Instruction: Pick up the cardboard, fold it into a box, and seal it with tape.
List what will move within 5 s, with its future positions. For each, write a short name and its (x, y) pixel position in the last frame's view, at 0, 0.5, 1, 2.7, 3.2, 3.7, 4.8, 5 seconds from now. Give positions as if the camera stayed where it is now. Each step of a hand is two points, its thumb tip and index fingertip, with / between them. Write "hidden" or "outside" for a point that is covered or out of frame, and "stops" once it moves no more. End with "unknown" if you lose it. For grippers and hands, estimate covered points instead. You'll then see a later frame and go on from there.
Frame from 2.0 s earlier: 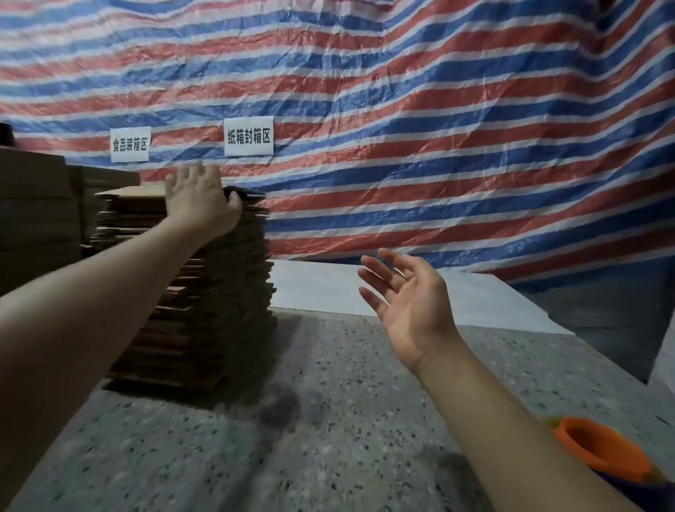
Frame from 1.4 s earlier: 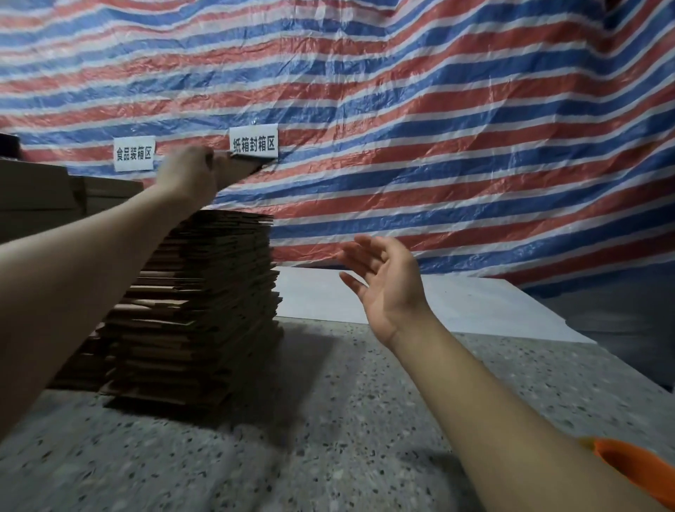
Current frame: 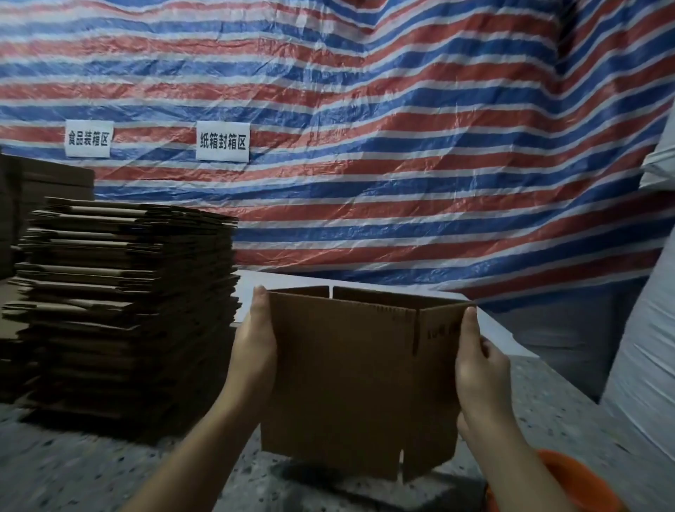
brown cardboard box: (361, 380) (358, 399) (370, 404) (363, 403) stops
left hand: (259, 282)/(297, 297) (286, 301)/(309, 325) (295, 312)/(305, 306) (293, 319)/(328, 338) unknown
right hand: (471, 310)/(437, 341) (455, 326)/(415, 335) (453, 328)/(402, 334) (441, 328)/(404, 323) unknown

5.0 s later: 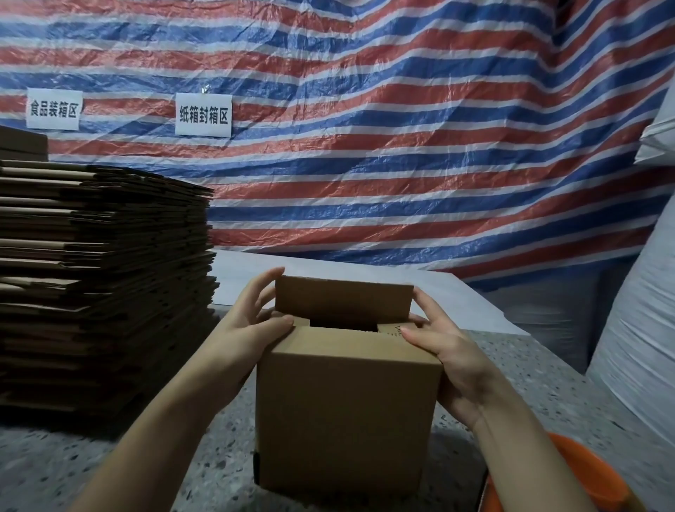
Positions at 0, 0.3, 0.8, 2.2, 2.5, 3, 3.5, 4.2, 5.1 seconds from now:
brown cardboard box: (346, 391) (347, 403) (352, 407) (363, 437) (357, 428) (351, 402) (342, 380) stops
orange and blue tape dispenser: (586, 474) (586, 474) (586, 474) (550, 502) (541, 429) (464, 224) (377, 234) stops
left hand: (295, 316)/(290, 265) (297, 310)/(285, 318) (332, 309)/(328, 281) (391, 343)/(373, 327) (380, 335)/(371, 324) (370, 336)/(372, 321) (322, 313)/(345, 317) (340, 140)/(351, 182) (345, 171)/(337, 184)
right hand: (393, 325)/(401, 283) (406, 314)/(391, 319) (391, 322)/(390, 328) outside/(547, 490) (512, 423)/(539, 429) (532, 176)/(451, 190) (422, 204)/(378, 218) (409, 203)/(370, 233) (394, 193)/(366, 230)

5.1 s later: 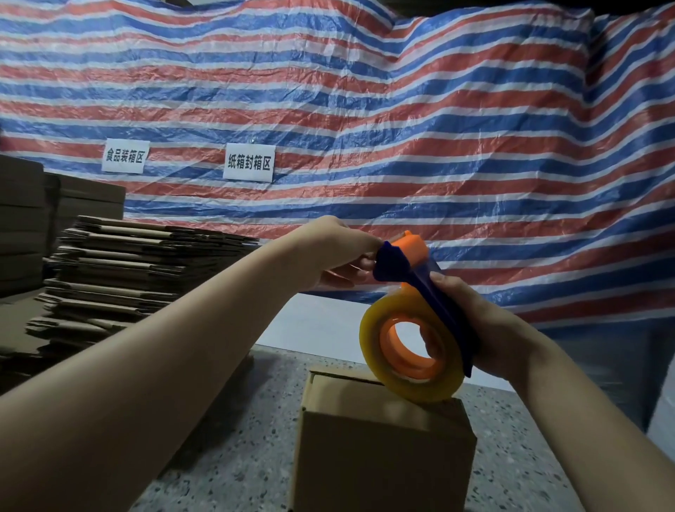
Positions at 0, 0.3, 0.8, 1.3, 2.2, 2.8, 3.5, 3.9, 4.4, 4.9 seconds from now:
brown cardboard box: (382, 445) (382, 445) (382, 445) (382, 445) (382, 445) (381, 472) (385, 465) (393, 469) (402, 470) (398, 480)
orange and blue tape dispenser: (418, 325) (422, 332) (439, 346) (433, 353) (420, 353) (419, 354) (455, 353) (556, 390) (559, 423) (563, 397)
left hand: (385, 246)/(378, 256) (359, 255)/(358, 268) (279, 321)/(283, 332) (279, 378)/(281, 389) (309, 422)/(300, 437) (346, 413)/(331, 346) (358, 426)/(354, 357) (358, 427)/(353, 361) (391, 428)/(367, 343) (464, 457)/(430, 359)
right hand: (430, 275)/(403, 300) (420, 281)/(402, 308) (407, 293)/(407, 312) (381, 311)/(400, 323) (361, 317)/(386, 327) (361, 316)/(385, 327) (397, 323)/(420, 333) (493, 350)/(509, 363) (500, 377)/(509, 387) (507, 359)/(511, 369)

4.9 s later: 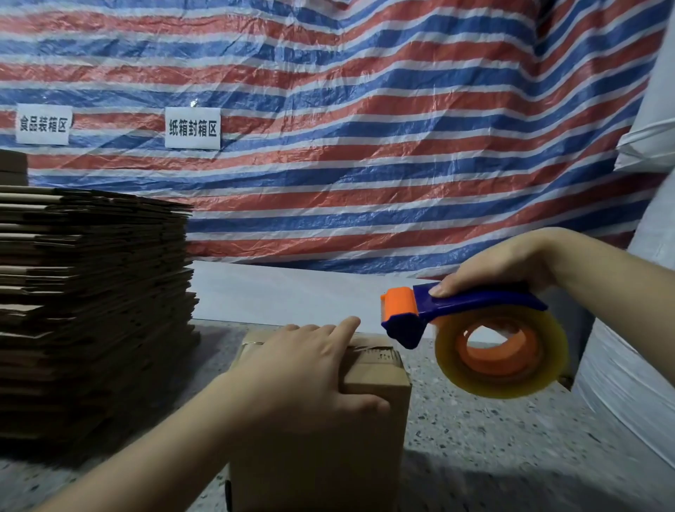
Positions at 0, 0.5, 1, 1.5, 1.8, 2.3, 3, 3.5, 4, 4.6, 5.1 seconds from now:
brown cardboard box: (322, 438) (326, 439) (333, 444) (333, 449) (340, 448) (325, 437) (317, 425) (316, 426) (314, 427) (326, 391) (326, 370)
orange and blue tape dispenser: (487, 338) (535, 380) (518, 403) (564, 418) (521, 396) (490, 460) (568, 495) stops
left hand: (389, 407)/(364, 315) (389, 404)/(368, 324) (426, 413)/(426, 335) (425, 412)/(425, 344) (439, 412)/(424, 361) (438, 382)/(421, 370) (333, 311)/(337, 290) (280, 361)/(258, 310) (276, 361)/(252, 320) (260, 328)/(268, 310) (240, 338)/(254, 321)
right hand: (434, 306)/(446, 317) (478, 337)/(493, 358) (458, 357)/(470, 375) (507, 379)/(514, 394) (449, 381)/(494, 376) (468, 471)/(517, 472) (367, 342)/(379, 318) (375, 348)/(392, 322) (382, 347)/(397, 337) (385, 338)/(377, 328) (377, 405)/(395, 343)

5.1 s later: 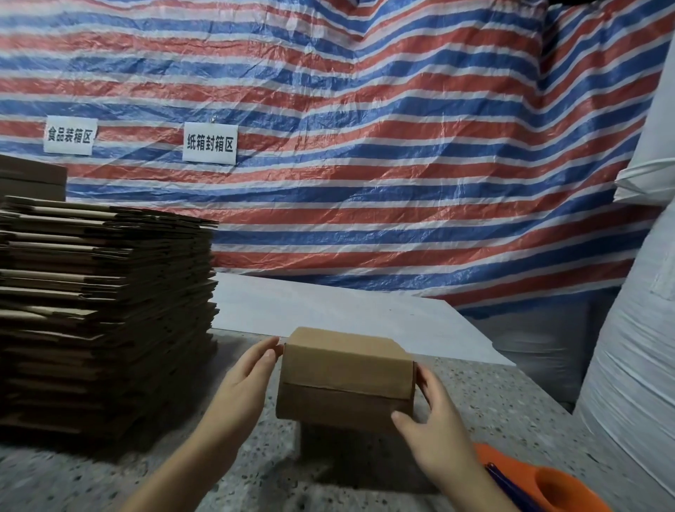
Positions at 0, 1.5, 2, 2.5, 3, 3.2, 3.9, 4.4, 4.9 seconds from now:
brown cardboard box: (346, 380) (329, 346) (306, 297) (302, 294) (303, 293) stops
left hand: (271, 347)/(282, 332) (297, 341)/(294, 335) (284, 293)/(279, 290) (285, 301)/(277, 302) (287, 303)/(278, 308) (295, 301)/(289, 313) (301, 303)/(298, 317) (300, 318)/(308, 341) (191, 183)/(175, 170)
right hand: (391, 415)/(408, 358) (351, 360)/(368, 344) (322, 309)/(333, 305) (318, 306)/(330, 304) (315, 306)/(322, 305) (310, 308)/(318, 304) (342, 303)/(339, 308) (362, 323)/(347, 327) (301, 264)/(280, 268)

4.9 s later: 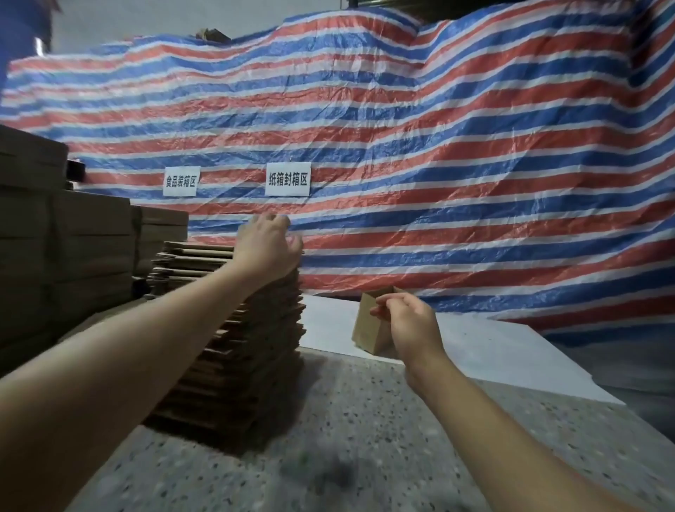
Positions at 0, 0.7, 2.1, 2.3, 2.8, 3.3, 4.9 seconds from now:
brown cardboard box: (209, 246) (215, 249) (435, 277) (442, 348) (435, 425) (433, 424) (449, 424)
left hand: (301, 232)/(287, 221) (272, 259)/(257, 259) (396, 195)/(393, 207) (379, 251)/(376, 266) (362, 321)/(370, 342) (378, 333)/(381, 350) (391, 332)/(395, 317)
right hand: (392, 297)/(374, 301) (350, 285)/(335, 289) (534, 216)/(515, 236) (530, 278)/(518, 302) (528, 358)/(510, 397) (521, 357)/(501, 387) (517, 348)/(479, 367)

